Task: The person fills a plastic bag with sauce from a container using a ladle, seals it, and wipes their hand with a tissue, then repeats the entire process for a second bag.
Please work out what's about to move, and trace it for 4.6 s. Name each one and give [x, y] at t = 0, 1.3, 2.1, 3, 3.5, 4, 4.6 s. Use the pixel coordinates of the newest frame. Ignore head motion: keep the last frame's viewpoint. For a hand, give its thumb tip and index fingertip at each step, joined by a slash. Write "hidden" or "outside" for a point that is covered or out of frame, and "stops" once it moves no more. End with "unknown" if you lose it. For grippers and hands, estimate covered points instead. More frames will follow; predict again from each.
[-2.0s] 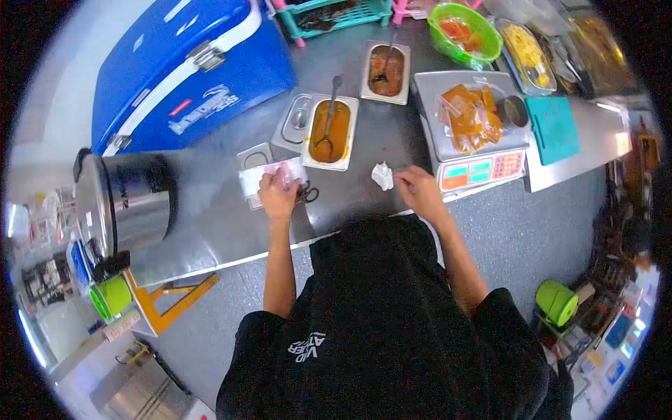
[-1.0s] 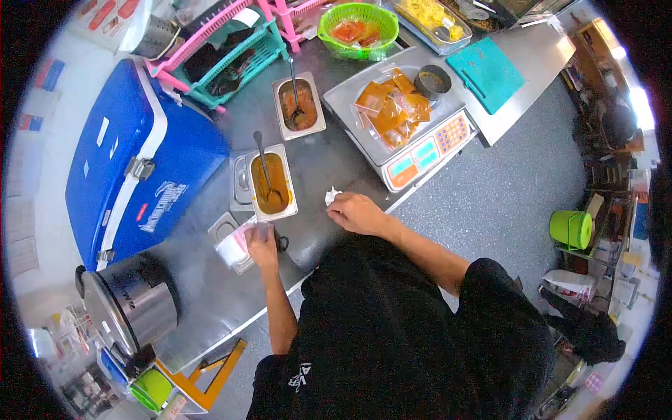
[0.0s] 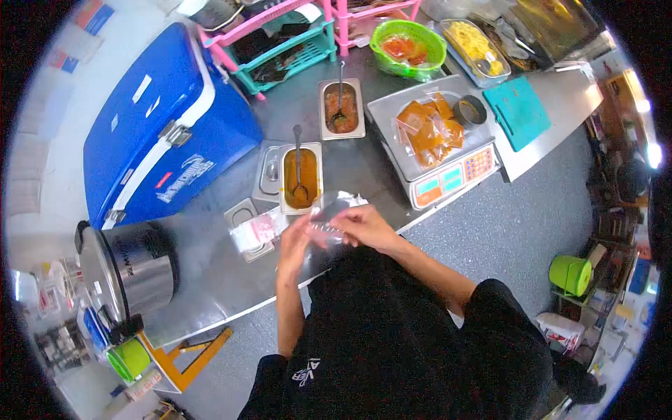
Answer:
black sauce ladle: [298, 168] [298, 168] [298, 168] [298, 168] [310, 180] [310, 180] [325, 188]
small clear zip bag: [331, 218] [336, 233] hidden [277, 241] [259, 251] [254, 251] [249, 249]
left hand: [311, 225]/[318, 225] [343, 233]/[342, 245] [327, 246]/[312, 225] [286, 235]/[272, 229] [269, 238]/[260, 239] [263, 238]/[255, 237] [257, 236]/[250, 233]
right hand: [333, 227]/[332, 232] [342, 253]/[342, 239] [338, 226]/[351, 217] [285, 193]/[281, 186] [316, 163]/[319, 159] [319, 174]/[326, 170] [348, 183]/[350, 187]

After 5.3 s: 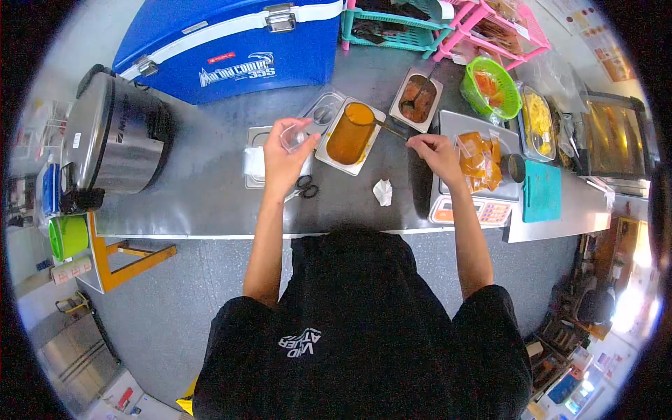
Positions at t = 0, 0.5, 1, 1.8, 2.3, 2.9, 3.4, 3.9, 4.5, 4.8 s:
black sauce ladle: [384, 125] [383, 129] [401, 106] [403, 102] [404, 100] [401, 100] [401, 101] [397, 99] [389, 115] [385, 115]
small clear zip bag: [296, 138] [317, 124] [358, 113] [363, 106] [363, 105] [361, 105] [359, 107] [353, 112] [362, 122] [380, 111]
left hand: [317, 137]/[302, 125] [318, 126]/[316, 114] [366, 120]/[360, 103] [382, 111]/[373, 88] [383, 109]/[374, 88] [381, 107]/[373, 87] [377, 112]/[367, 98] [368, 113]/[360, 103] [381, 139]/[378, 96] [393, 118]/[391, 88]
right hand: [412, 143]/[410, 143] [413, 147]/[411, 147] [436, 126]/[432, 127] [435, 123]/[436, 122] [436, 122]/[437, 118] [437, 121]/[439, 113] [435, 121]/[438, 113] [429, 122]/[430, 117] [393, 120]/[391, 109] [399, 108]/[397, 103]

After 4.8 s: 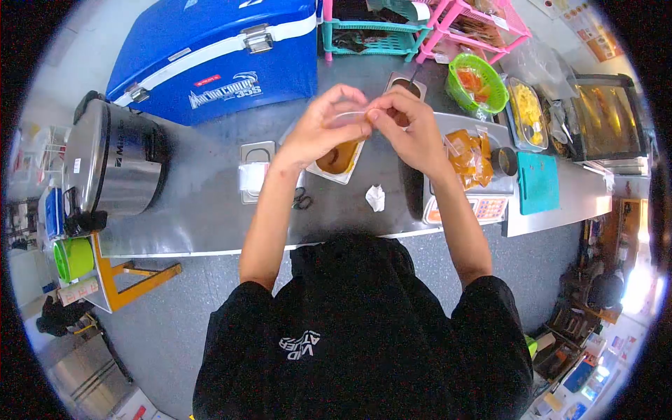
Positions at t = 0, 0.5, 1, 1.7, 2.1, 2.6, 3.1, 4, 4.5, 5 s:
small clear zip bag: [352, 122] [372, 120] [362, 147] [467, 154] stops
crumpled white tissue: [375, 197] [375, 197] [375, 197] [375, 197] [374, 197] [365, 183] [370, 176] [390, 155] [405, 158] [397, 175]
left hand: [368, 126]/[365, 97] [366, 107]/[367, 104] [380, 152]/[376, 145] [283, 135]/[348, 129] [257, 150]/[316, 131] [273, 157]/[332, 131] [276, 163]/[335, 131] [314, 180]/[363, 135] [306, 175]/[358, 136] [301, 170]/[362, 137]
right hand: [373, 115]/[371, 111] [396, 106]/[396, 106] [392, 147]/[395, 142] [478, 168]/[481, 163] [380, 201]/[378, 189] [375, 197]/[366, 182] [378, 183]/[379, 167] [400, 162]/[398, 147] [412, 160]/[407, 149] [412, 170]/[403, 161]

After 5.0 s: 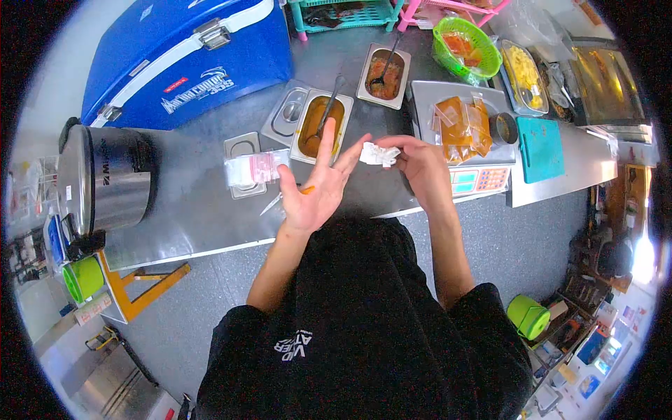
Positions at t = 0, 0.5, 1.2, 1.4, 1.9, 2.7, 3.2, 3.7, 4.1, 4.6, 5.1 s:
crumpled white tissue: [379, 155] [382, 133] [371, 142] [394, 133] [362, 157] [337, 191] [363, 200] [340, 162] [320, 179] [369, 148] [392, 170]
left hand: [266, 167]/[334, 119] [279, 176]/[343, 129] [306, 194]/[363, 140] [374, 212]/[368, 151] [359, 249]/[310, 117] [348, 247]/[316, 114] [317, 239]/[317, 112] [245, 209]/[308, 104] [294, 234]/[276, 103] [257, 224]/[288, 109] [323, 184]/[328, 180]
right hand: [395, 149]/[385, 139] [389, 146]/[387, 134] [379, 148]/[373, 139] [397, 142]/[394, 127] [369, 167]/[371, 151] [351, 192]/[331, 182] [368, 205]/[352, 189] [342, 171]/[335, 160] [323, 194]/[316, 173] [368, 164]/[369, 149] [396, 185]/[400, 180]

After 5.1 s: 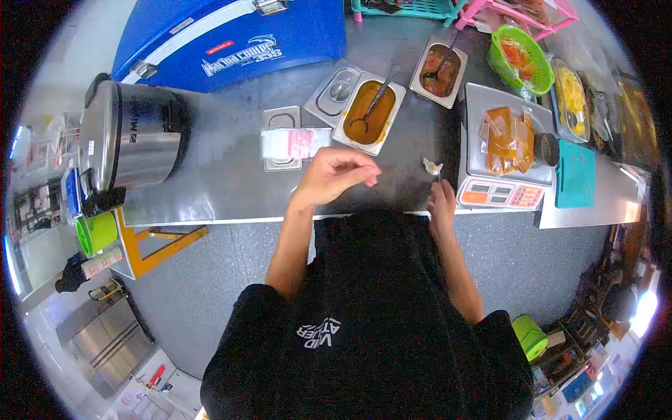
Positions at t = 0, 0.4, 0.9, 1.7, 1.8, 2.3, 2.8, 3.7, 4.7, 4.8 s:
small clear zip bag: hidden hidden hidden hidden hidden [305, 148] [298, 166] [379, 175] hidden hidden
left hand: [370, 174]/[375, 170] [319, 163]/[316, 156] [417, 198]/[417, 185] [425, 176]/[432, 169] [422, 185]/[429, 172] [327, 147]/[326, 141] [298, 142]/[300, 143] [383, 171]/[366, 188] [381, 179]/[371, 173] [374, 190]/[364, 169]
right hand: [435, 185]/[439, 180] [424, 181]/[426, 172] [441, 189]/[445, 179] [438, 176]/[438, 177] [440, 176]/[441, 170] [429, 174]/[431, 163] [399, 173]/[402, 162] [388, 189]/[392, 178] [393, 166]/[399, 169] [394, 168]/[402, 171]

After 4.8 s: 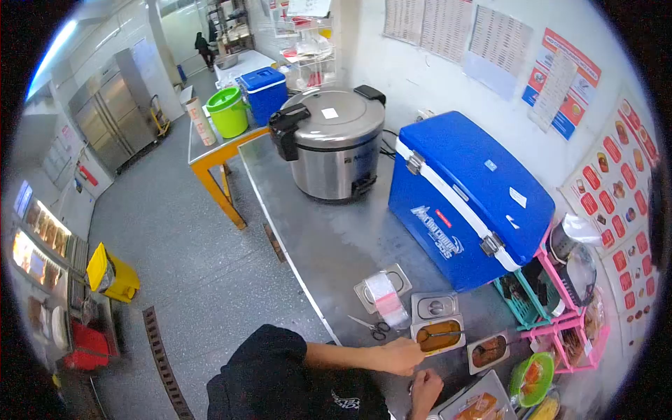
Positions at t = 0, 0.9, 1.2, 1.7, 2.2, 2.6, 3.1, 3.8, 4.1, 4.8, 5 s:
black sauce ladle: [444, 334] [444, 334] [448, 333] [432, 344] [437, 343] [431, 351] [431, 355] [446, 352] [466, 350] [481, 348] [484, 347]
small clear zip bag: hidden hidden [400, 340] [399, 337] [396, 324] [393, 317] [404, 316] [437, 312] [445, 312] [467, 329] [469, 330]
left hand: [410, 372]/[416, 358] [406, 372]/[424, 366] [408, 352]/[410, 339] [408, 347]/[410, 337] [405, 334]/[407, 323] [405, 325]/[407, 315] [413, 328]/[415, 316] [443, 320]/[448, 309] [442, 317]/[449, 310] [474, 340]/[478, 328] [475, 341]/[484, 330]
right hand: [425, 373]/[424, 378] [406, 375]/[411, 367] [476, 338]/[481, 335] [449, 351]/[450, 351] [451, 356]/[450, 357] [445, 364]/[445, 364] [441, 376]/[438, 373] [453, 374]/[449, 373] [472, 373]/[469, 372] [485, 372]/[482, 372] [488, 371]/[485, 371]

